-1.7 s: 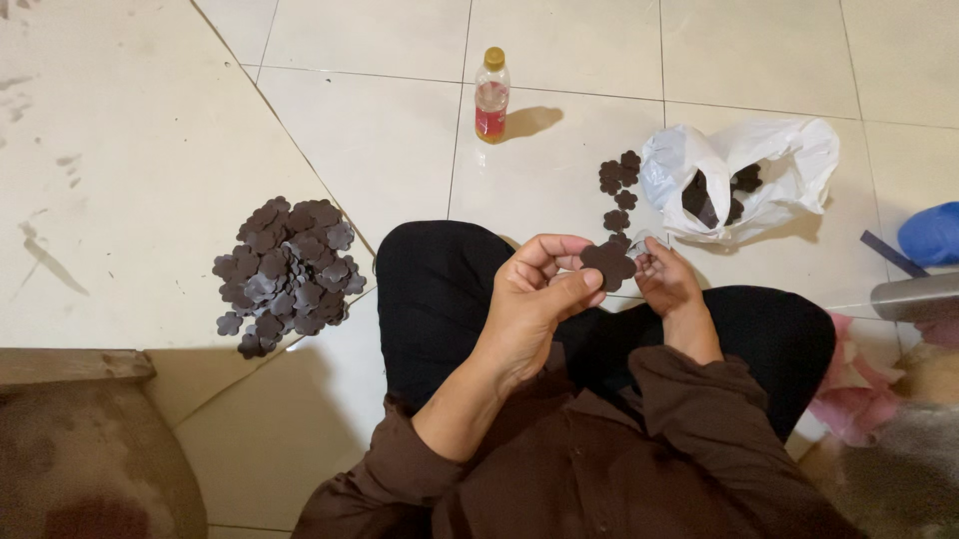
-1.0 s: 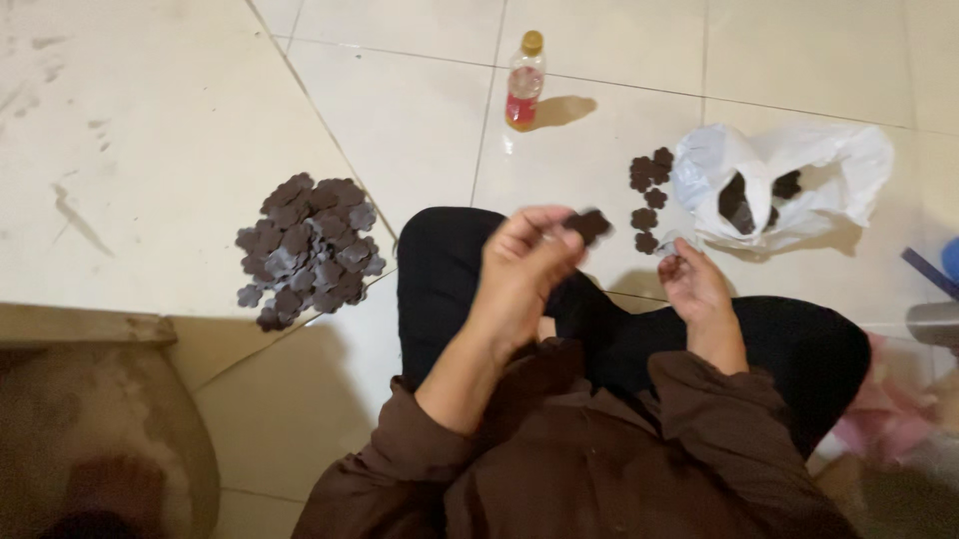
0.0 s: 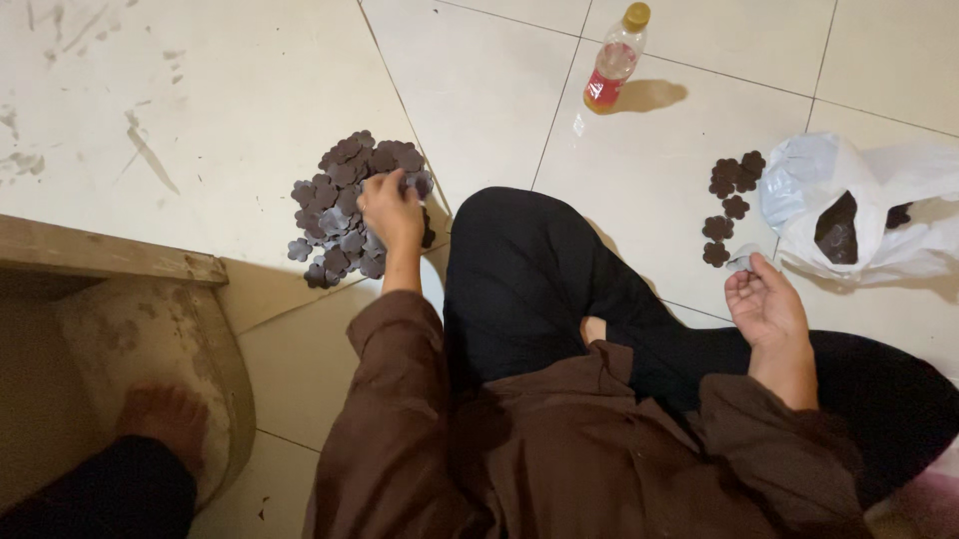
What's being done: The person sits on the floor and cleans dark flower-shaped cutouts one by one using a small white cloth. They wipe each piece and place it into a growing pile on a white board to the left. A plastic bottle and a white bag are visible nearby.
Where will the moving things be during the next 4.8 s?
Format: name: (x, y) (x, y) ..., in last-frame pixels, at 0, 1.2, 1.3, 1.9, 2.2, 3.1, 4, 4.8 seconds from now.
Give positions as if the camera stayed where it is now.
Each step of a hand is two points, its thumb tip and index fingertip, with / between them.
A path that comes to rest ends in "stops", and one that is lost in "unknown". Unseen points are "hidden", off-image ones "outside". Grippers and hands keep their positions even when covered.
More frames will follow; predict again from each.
small white cloth: (743, 259) (751, 310) (733, 324) (773, 325) (735, 355) (723, 343) (718, 330) (714, 324)
dark flower-shaped cutout: (408, 183) (658, 270) (678, 293) (703, 355) (690, 343) (682, 340) (679, 328) (671, 332)
left hand: (410, 185)/(400, 164) (660, 282)/(664, 266) (681, 306)/(682, 288) (698, 363)/(700, 344) (700, 360)/(703, 343) (690, 354)/(692, 338) (689, 340)/(685, 331) (686, 345)/(681, 335)
right hand: (755, 254)/(753, 258) (758, 309)/(759, 304) (731, 322)/(746, 320) (767, 321)/(782, 322) (713, 348)/(747, 347) (712, 337)/(720, 324) (706, 316)/(702, 321) (708, 320)/(701, 324)

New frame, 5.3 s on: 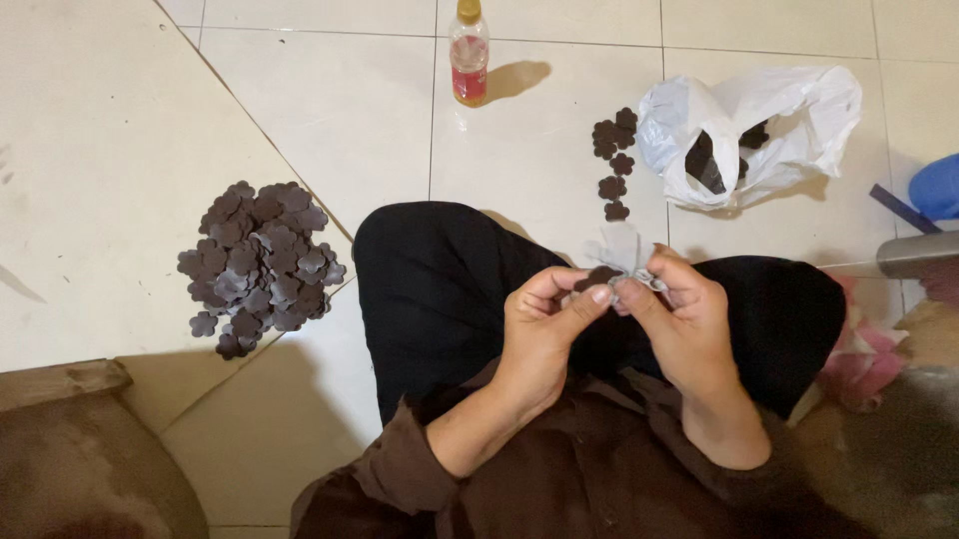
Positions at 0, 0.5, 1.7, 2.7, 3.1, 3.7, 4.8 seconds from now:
small white cloth: (626, 264) (646, 231) (638, 245) (596, 272) (606, 258) (613, 253) (605, 268)
dark flower-shaped cutout: (598, 281) (609, 290) (617, 313) (581, 304) (606, 305) (607, 301) (587, 292)
left hand: (601, 293)/(602, 284) (611, 299)/(609, 294) (619, 328)/(632, 307) (596, 306)/(600, 297) (605, 310)/(612, 297) (605, 309)/(613, 298) (599, 306)/(593, 304)
right hand: (625, 281)/(618, 269) (671, 239)/(648, 257) (657, 242)/(637, 248) (602, 282)/(604, 280) (616, 251)/(607, 261) (630, 250)/(613, 258) (609, 285)/(606, 281)

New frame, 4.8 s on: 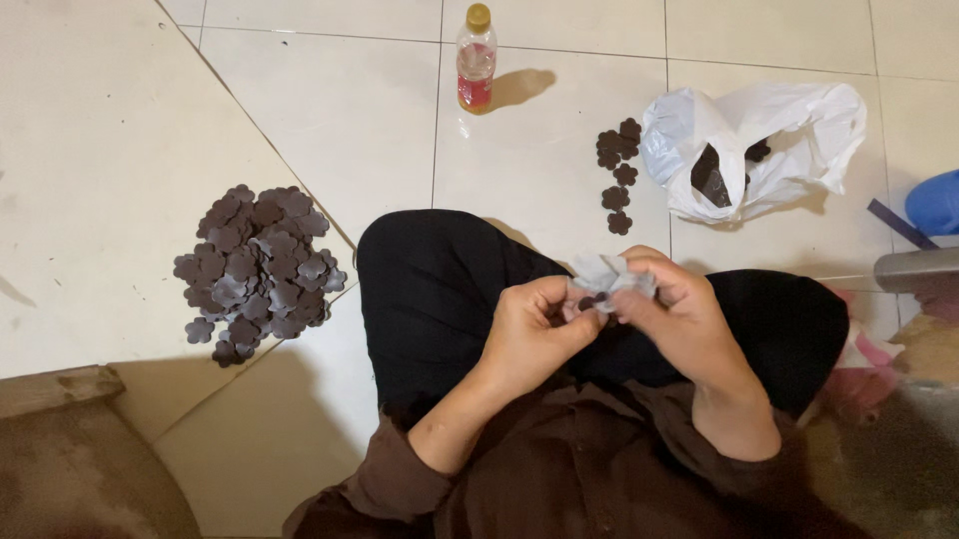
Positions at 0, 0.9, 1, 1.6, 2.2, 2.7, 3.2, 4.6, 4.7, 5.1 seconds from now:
small white cloth: (610, 279) (644, 268) (630, 284) (636, 281) (628, 289) (634, 273) (635, 261) (645, 249) (638, 247) (638, 246)
dark flower-shaped cutout: (592, 302) (586, 289) (585, 292) (593, 296) (589, 303) (590, 295) (552, 280) hidden hidden hidden
left hand: (603, 317)/(598, 314) (594, 300)/(594, 293) (598, 301)/(597, 296) (605, 305)/(599, 306) (601, 308)/(595, 306) (601, 302)/(596, 303) (566, 284)/(566, 277) (621, 186)/(626, 169) (618, 188)/(624, 169) (602, 199)/(608, 179)
right hand: (614, 296)/(611, 292) (661, 270)/(627, 252) (620, 291)/(613, 279) (638, 288)/(628, 278) (615, 294)/(607, 292) (633, 265)/(614, 273) (624, 257)/(609, 268) (661, 235)/(639, 236) (655, 233)/(630, 233) (648, 231)/(629, 232)

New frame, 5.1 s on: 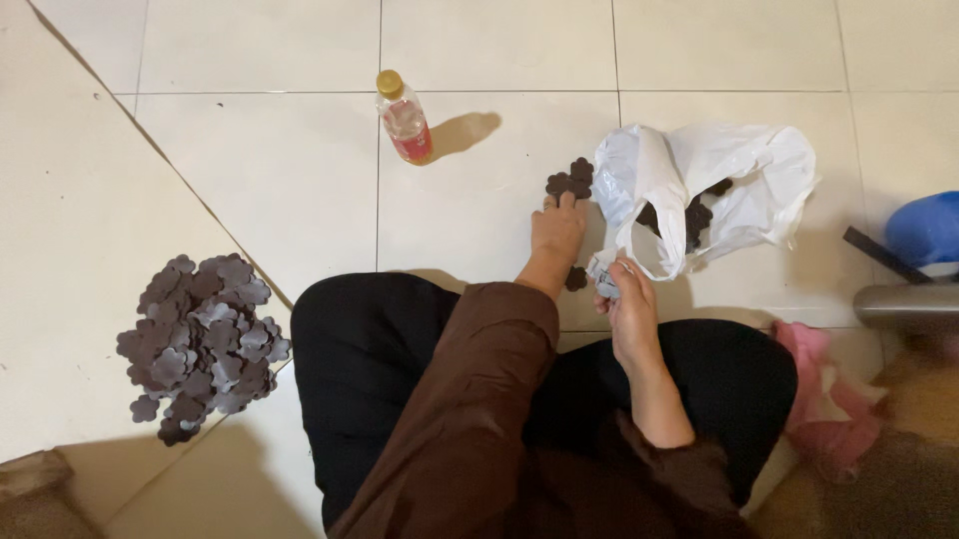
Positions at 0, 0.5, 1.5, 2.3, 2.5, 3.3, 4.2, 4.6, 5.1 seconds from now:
small white cloth: (608, 280) (596, 247) (616, 283) (578, 141) (595, 159) (577, 187) (599, 157) (571, 193) (567, 193)
dark flower-shaped cutout: (556, 198) (559, 253) (511, 498) (525, 152) (535, 159) (514, 146) (518, 154) stops
left hand: (575, 227)/(580, 206) (565, 237)/(573, 234) (567, 307)/(584, 278) (541, 156)/(553, 138) (549, 179)/(561, 167) (529, 187)/(541, 186) (543, 197)/(542, 191) (547, 208)/(541, 208) (548, 205)/(545, 204)
right hand: (617, 266)/(600, 265) (614, 250)/(600, 233) (594, 269)/(596, 273) (564, 149)/(563, 143) (568, 148)/(569, 157) (604, 159)/(571, 175) (612, 155)/(597, 155) (559, 188)/(566, 200) (553, 185)/(564, 199)

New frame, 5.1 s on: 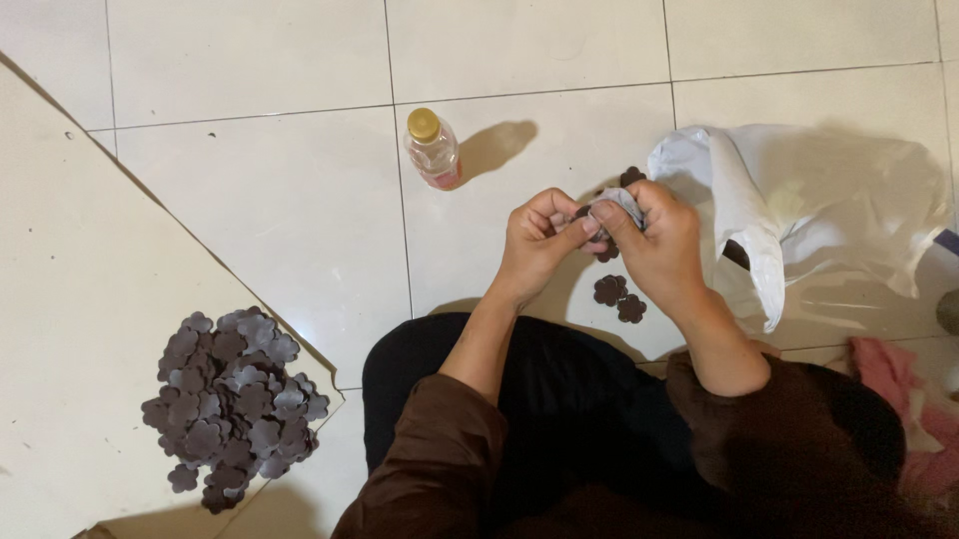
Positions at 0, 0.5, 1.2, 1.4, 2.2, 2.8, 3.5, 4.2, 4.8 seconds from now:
small white cloth: (616, 210) (626, 207) (628, 209) (651, 201) (615, 214) (617, 206) (586, 212) (638, 167) (583, 206)
dark flower-shaped cutout: (589, 222) (591, 227) (590, 227) (584, 213) (599, 228) (601, 228) (565, 230) (598, 216) (595, 235)
left hand: (591, 219)/(587, 218) (598, 225)/(592, 226) (594, 231)/(588, 227) (582, 214)/(578, 207) (600, 240)/(593, 223) (600, 235)/(605, 226) (593, 236)/(601, 218) (593, 230)/(599, 207) (591, 236)/(592, 231)
right hand: (600, 202)/(612, 214) (606, 202)/(610, 213) (607, 202)/(601, 229) (671, 163)/(633, 201) (604, 194)/(614, 204) (604, 188)/(610, 204) (578, 218)/(599, 215) (663, 159)/(631, 178) (595, 186)/(612, 211)

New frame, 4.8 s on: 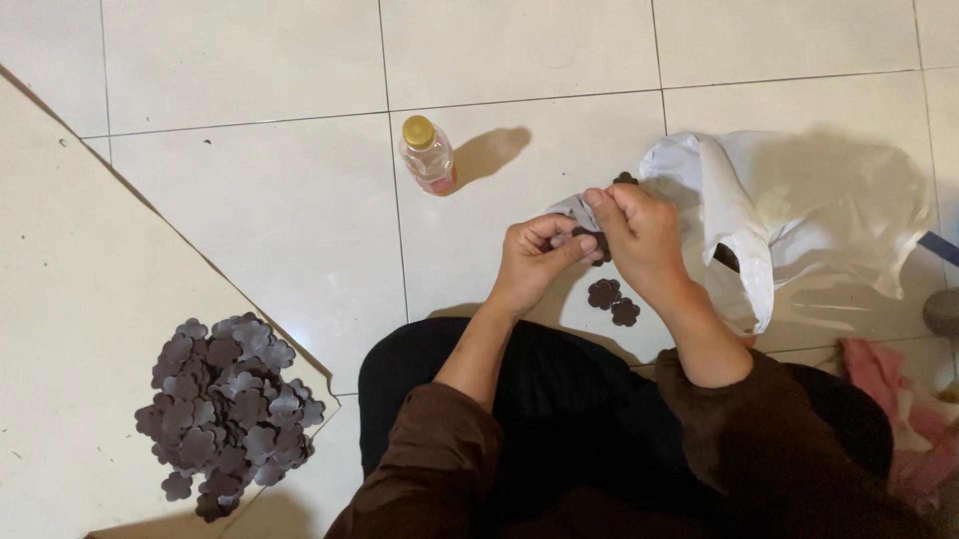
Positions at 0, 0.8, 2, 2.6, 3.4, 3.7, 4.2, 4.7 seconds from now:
small white cloth: (577, 211) (594, 199) (604, 208) (599, 214) (593, 218) stops
dark flower-shaped cutout: (589, 240) (572, 219) (576, 217) (583, 229) (576, 234) hidden hidden hidden
left hand: (585, 241)/(586, 235) (572, 228)/(576, 223) (576, 221)/(570, 220) (593, 237)/(583, 234) (593, 245)/(583, 244) (587, 242)/(578, 241) stops
right hand: (588, 192)/(606, 216) (586, 210)/(592, 222) (610, 187)/(612, 222) (595, 193)/(606, 219) (578, 214)/(597, 227) (586, 222)/(594, 227) (585, 230)/(591, 228) (575, 232)/(589, 229)

